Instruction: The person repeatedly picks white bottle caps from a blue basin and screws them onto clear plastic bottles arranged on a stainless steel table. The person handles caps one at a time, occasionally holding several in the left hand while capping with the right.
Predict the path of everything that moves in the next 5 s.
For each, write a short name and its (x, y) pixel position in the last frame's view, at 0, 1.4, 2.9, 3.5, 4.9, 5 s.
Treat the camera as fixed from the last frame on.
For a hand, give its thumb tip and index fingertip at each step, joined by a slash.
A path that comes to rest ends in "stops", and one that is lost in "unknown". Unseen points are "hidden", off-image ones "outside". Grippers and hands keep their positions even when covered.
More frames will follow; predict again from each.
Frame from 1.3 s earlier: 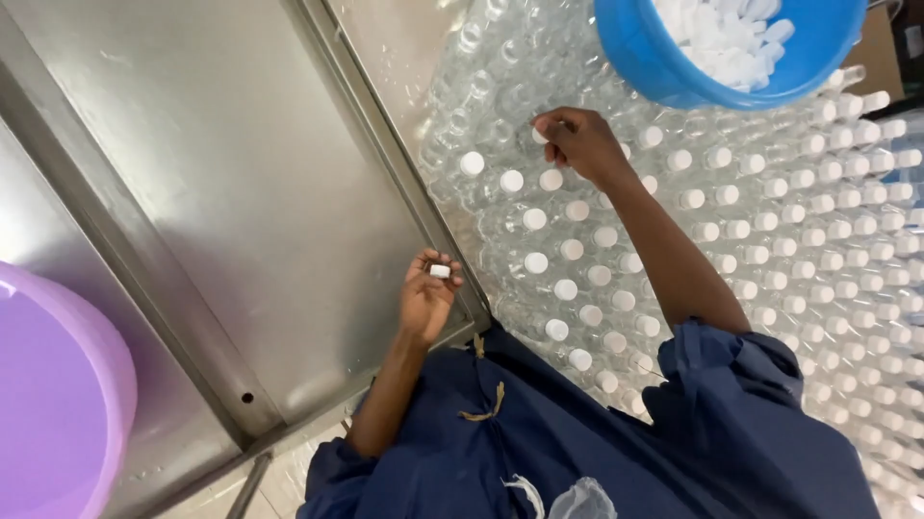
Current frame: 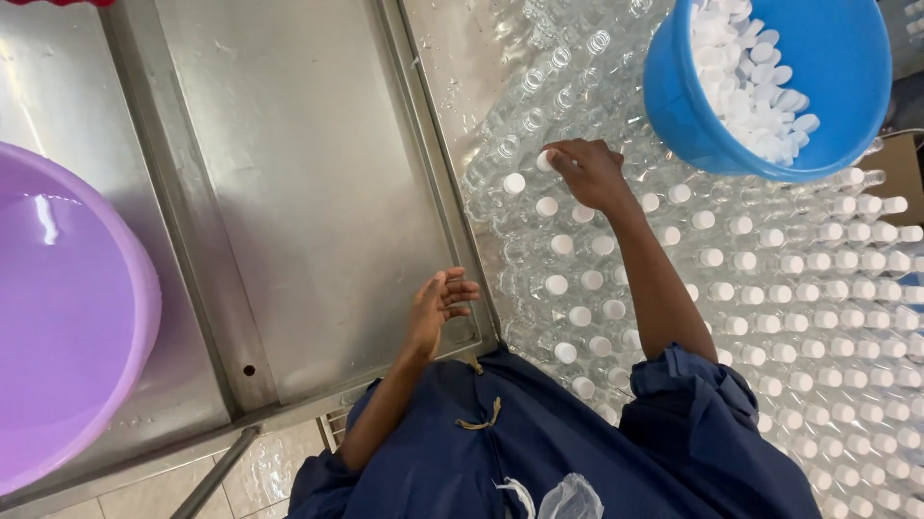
handful of white caps: hidden hidden (753, 36) (593, 43) (372, 287) (385, 281)
white bottle cap: hidden hidden hidden (649, 150) (619, 176) (619, 174)
left hand: (438, 274)/(462, 271) (738, 119)/(726, 97) outside outside (359, 262)/(359, 256) (374, 255)/(375, 251)
right hand: (549, 147)/(543, 148) (734, 172)/(766, 145) (748, 114)/(791, 84) (646, 163)/(669, 120) (617, 165)/(616, 170) (618, 163)/(619, 170)

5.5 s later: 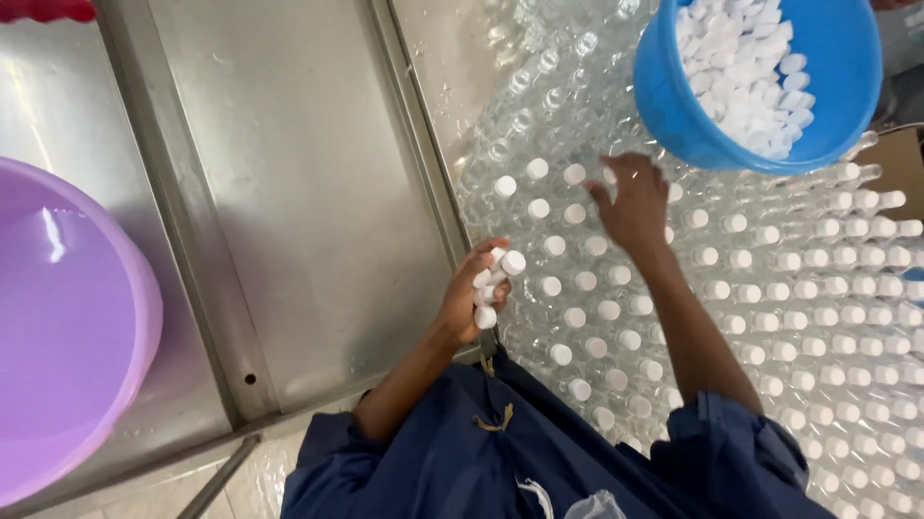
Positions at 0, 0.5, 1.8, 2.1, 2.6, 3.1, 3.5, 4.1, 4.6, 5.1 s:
blue plastic basin: (761, 69) (761, 69) (761, 69) (761, 69) (761, 69) (761, 69) (761, 69) (761, 69) (761, 69) (844, 107)
handful of white caps: (492, 285) (454, 287) (457, 302) (482, 337) (458, 344) (448, 335) (448, 328) (450, 326) (422, 341) (436, 345)
white bottle cap: (513, 262) (520, 154) (507, 151) stops
white bottle cap: hidden hidden hidden (507, 322) (650, 165) (656, 168) (637, 162) (643, 163) (650, 169) (650, 169)
left hand: (490, 256)/(504, 241) (450, 257)/(460, 244) (454, 268)/(464, 268) (507, 334)/(503, 308) (482, 307)/(484, 293) (464, 298)/(466, 287) (460, 289)/(463, 283) (464, 287)/(467, 281) (423, 304)/(427, 300) (443, 307)/(445, 303)
right hand: (590, 184)/(603, 156) (513, 171)/(519, 142) (493, 203)/(489, 177) (516, 337)/(501, 313) (635, 173)/(655, 156) (644, 153)/(650, 149) (641, 153)/(642, 157) (640, 152)/(643, 172) (870, 163)/(806, 178) (862, 176)/(849, 185)

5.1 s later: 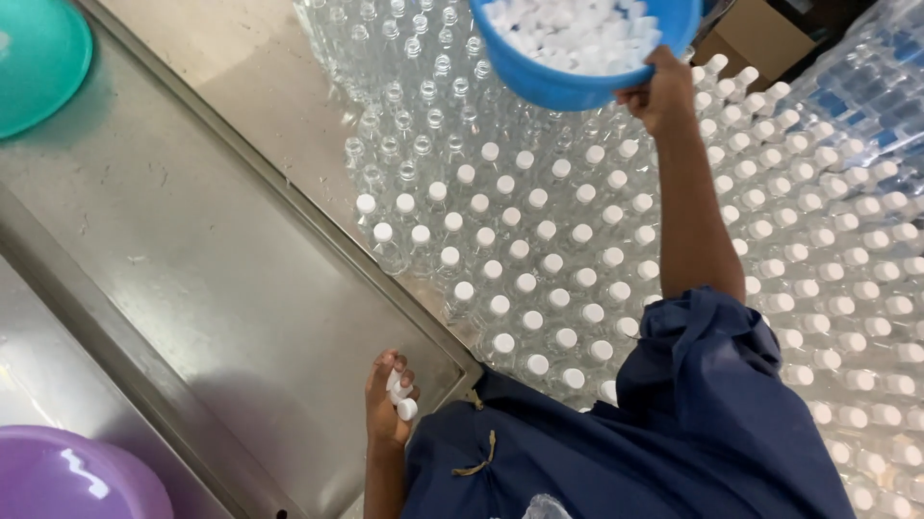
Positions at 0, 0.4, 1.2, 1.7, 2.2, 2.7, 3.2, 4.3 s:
blue plastic basin: (585, 26) (647, 34) (617, 31) stops
handful of white caps: (401, 396) (406, 379) (445, 351) (416, 367) (412, 358) (414, 328) (431, 353) hidden
white bottle cap: hidden hidden (447, 263) (457, 144) stops
white bottle cap: hidden hidden hidden hidden hidden hidden (427, 320) (419, 416)
left hand: (388, 360)/(392, 356) (381, 341)/(404, 357) (422, 299)/(457, 282) (395, 322)/(419, 306) (394, 318)/(417, 304) (414, 314)/(412, 288) (417, 319)/(430, 290) (506, 359)/(525, 372)
right hand: (647, 63)/(642, 75) (695, 82)/(677, 93) (452, 276)/(448, 258) (451, 131)/(462, 135) (446, 144)/(448, 145) (446, 140)/(451, 145) (429, 321)/(401, 312) (436, 436)/(434, 409)

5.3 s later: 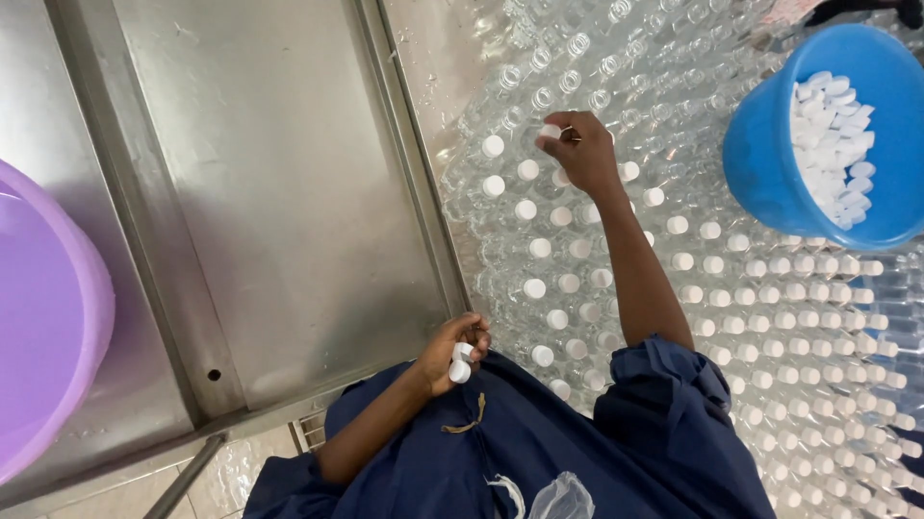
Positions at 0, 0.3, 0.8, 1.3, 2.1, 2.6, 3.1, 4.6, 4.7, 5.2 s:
handful of white caps: (461, 362) (463, 360) (450, 328) (467, 297) (460, 321) (435, 321) (438, 311) hidden hidden hidden
white bottle cap: hidden hidden hidden hidden (528, 144) (517, 112) stops
white bottle cap: hidden hidden hidden hidden hidden hidden hidden (430, 297) (431, 298) (450, 274)
left hand: (480, 317)/(487, 326) (483, 315)/(490, 324) (460, 283)/(467, 291) (470, 270)/(472, 253) (444, 259)/(474, 259) (425, 271)/(444, 270) (430, 263)/(446, 265) (424, 262)/(436, 264) (426, 263)/(438, 265) (444, 243)/(457, 244)
right hand: (538, 142)/(550, 120) (543, 122)/(542, 131) (547, 127)/(556, 139) (507, 221)/(503, 182) (522, 149)/(529, 134) (510, 100)/(508, 108) (512, 107)/(516, 121) (578, 97)/(575, 97) (573, 98)/(570, 103) (570, 107)/(572, 114)

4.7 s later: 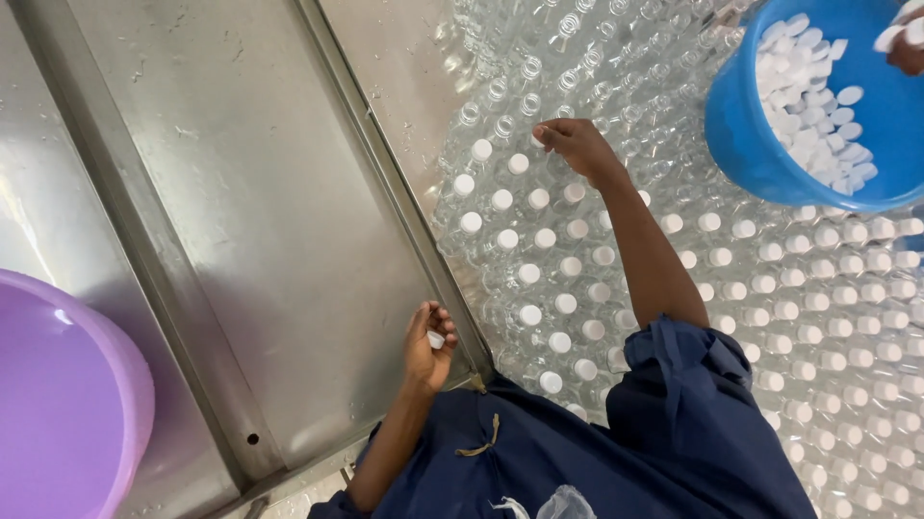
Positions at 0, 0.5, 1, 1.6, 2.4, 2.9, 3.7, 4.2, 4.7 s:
white bottle cap: (435, 339) (446, 314) (465, 323) (603, 129) (592, 134) (593, 129) (589, 132) (586, 138) (567, 150)
left hand: (424, 306)/(436, 306) (435, 286)/(447, 285) (429, 289)/(465, 273) (412, 305)/(436, 287) (413, 287)/(428, 275) (403, 313)/(412, 302) (600, 108)/(594, 99) (582, 151)/(588, 143) (563, 163)/(571, 147)
right hand: (534, 127)/(535, 130) (534, 135)/(540, 140) (456, 334)/(457, 318) (602, 122)/(607, 145) (589, 123)/(595, 131) (591, 117)/(600, 131) (718, 248)/(721, 239) (698, 258)/(693, 253) (695, 262)/(692, 256)

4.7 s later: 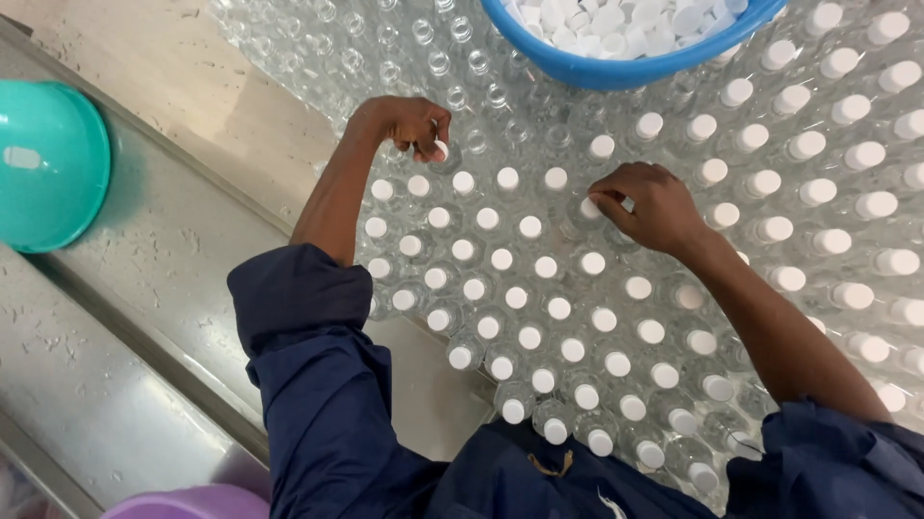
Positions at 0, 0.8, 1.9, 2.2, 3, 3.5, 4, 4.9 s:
white bottle cap: (437, 150) hidden hidden hidden hidden (458, 112) stops
handful of white caps: hidden hidden hidden hidden (461, 97) (365, 291) (422, 366) (434, 342)
white bottle cap: hidden hidden hidden hidden (484, 175) (494, 124) (473, 130) (463, 135)
left hand: (440, 164)/(444, 143) (273, 107)/(281, 114) (368, 138)/(378, 138) (365, 121)/(369, 124) (427, 74)/(445, 71) (333, 270)/(349, 265) (403, 343)/(418, 334) (414, 316)/(426, 306)
right hand: (594, 195)/(590, 190) (427, 226)/(417, 208) (341, 206)/(329, 138) (354, 196)/(339, 131) (491, 167)/(505, 127) (497, 126)/(494, 99) (473, 118)/(486, 116) (414, 333)/(407, 315)

